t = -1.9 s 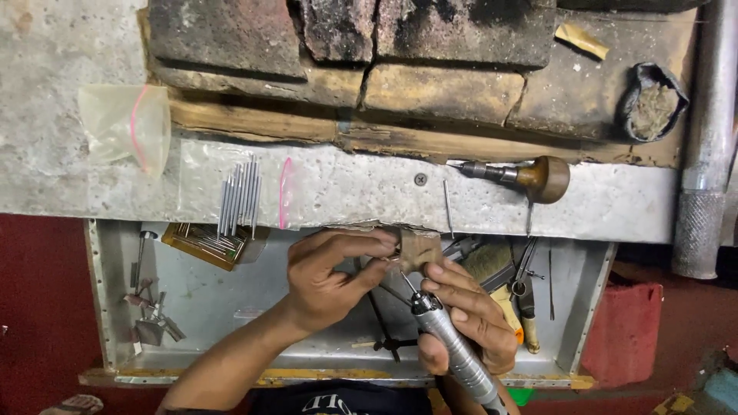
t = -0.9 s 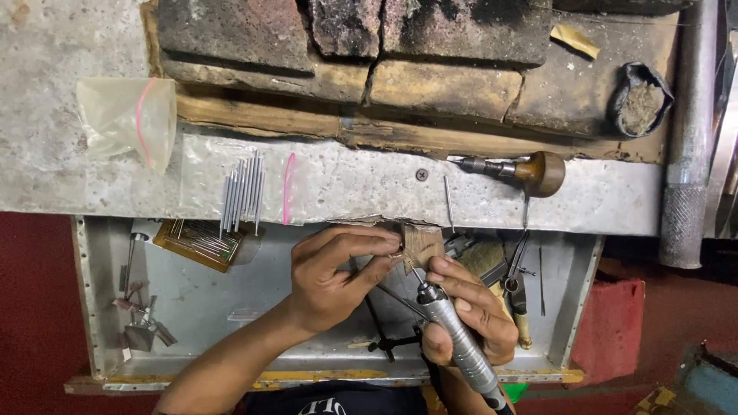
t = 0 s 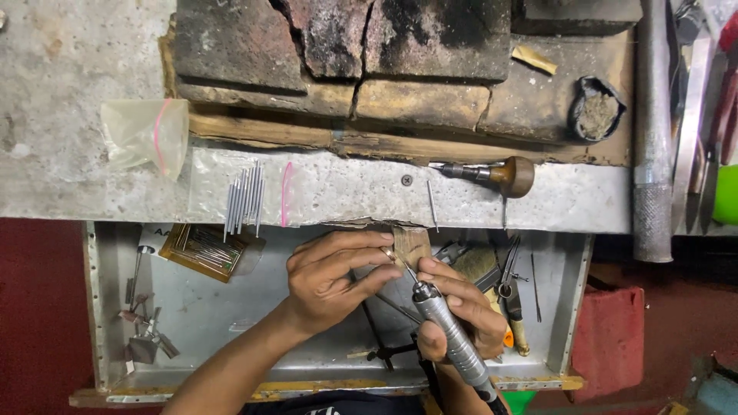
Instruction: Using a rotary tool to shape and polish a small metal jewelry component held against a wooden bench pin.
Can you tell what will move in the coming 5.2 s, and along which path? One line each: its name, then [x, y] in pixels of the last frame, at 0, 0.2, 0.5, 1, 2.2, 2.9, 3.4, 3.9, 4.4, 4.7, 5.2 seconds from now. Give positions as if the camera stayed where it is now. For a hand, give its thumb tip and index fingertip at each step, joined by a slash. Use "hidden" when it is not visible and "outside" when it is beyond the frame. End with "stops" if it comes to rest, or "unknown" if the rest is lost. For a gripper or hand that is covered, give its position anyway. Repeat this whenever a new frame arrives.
silver rotary tool handpiece: [452, 337] [447, 337] [445, 337] [502, 336] [503, 294] [503, 304] [507, 293] stops
small gold ring: [390, 254] [388, 255] [386, 254] [377, 260] [383, 279] [384, 286] [376, 271] [390, 267] [391, 258] stops
left hand: [399, 273]/[389, 254] [396, 268]/[389, 257] [396, 270]/[389, 257] [388, 278]/[371, 264] [381, 289]/[374, 275] [376, 284]/[380, 272] [368, 263]/[381, 256] [394, 275]/[386, 265] [394, 268]/[388, 257] stops
right hand: [431, 327]/[455, 306] [429, 333]/[451, 306] [426, 335]/[450, 307] [490, 327]/[489, 307] [499, 282]/[489, 278] [503, 290]/[489, 290] [511, 280]/[496, 269] stops

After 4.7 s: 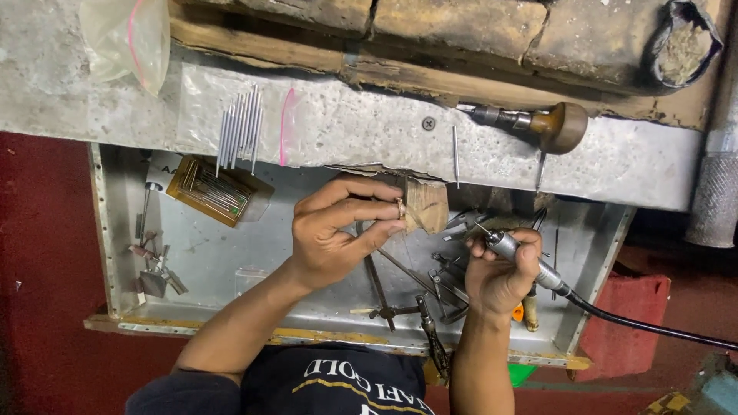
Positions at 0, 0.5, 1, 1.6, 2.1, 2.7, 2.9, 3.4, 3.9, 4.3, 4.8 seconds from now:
silver rotary tool handpiece: [525, 259] [524, 260] [526, 269] [463, 298] [445, 295] [437, 291] stops
left hand: [402, 222]/[399, 210] [402, 222]/[398, 210] [399, 218]/[393, 210] [393, 210]/[403, 193] [398, 227]/[395, 181] [408, 220]/[398, 193] [405, 216]/[399, 196] [406, 218]/[400, 201] [407, 224]/[399, 199] [403, 219]/[397, 201] [403, 219]/[397, 201]
right hand: [531, 248]/[514, 235] [531, 249]/[514, 237] [533, 257]/[515, 240] [437, 291]/[466, 256] [418, 291]/[458, 263] [403, 284]/[446, 258] [405, 284]/[448, 259] [406, 283]/[446, 260] [408, 284]/[451, 258] [409, 274]/[451, 256] [406, 280]/[450, 258]

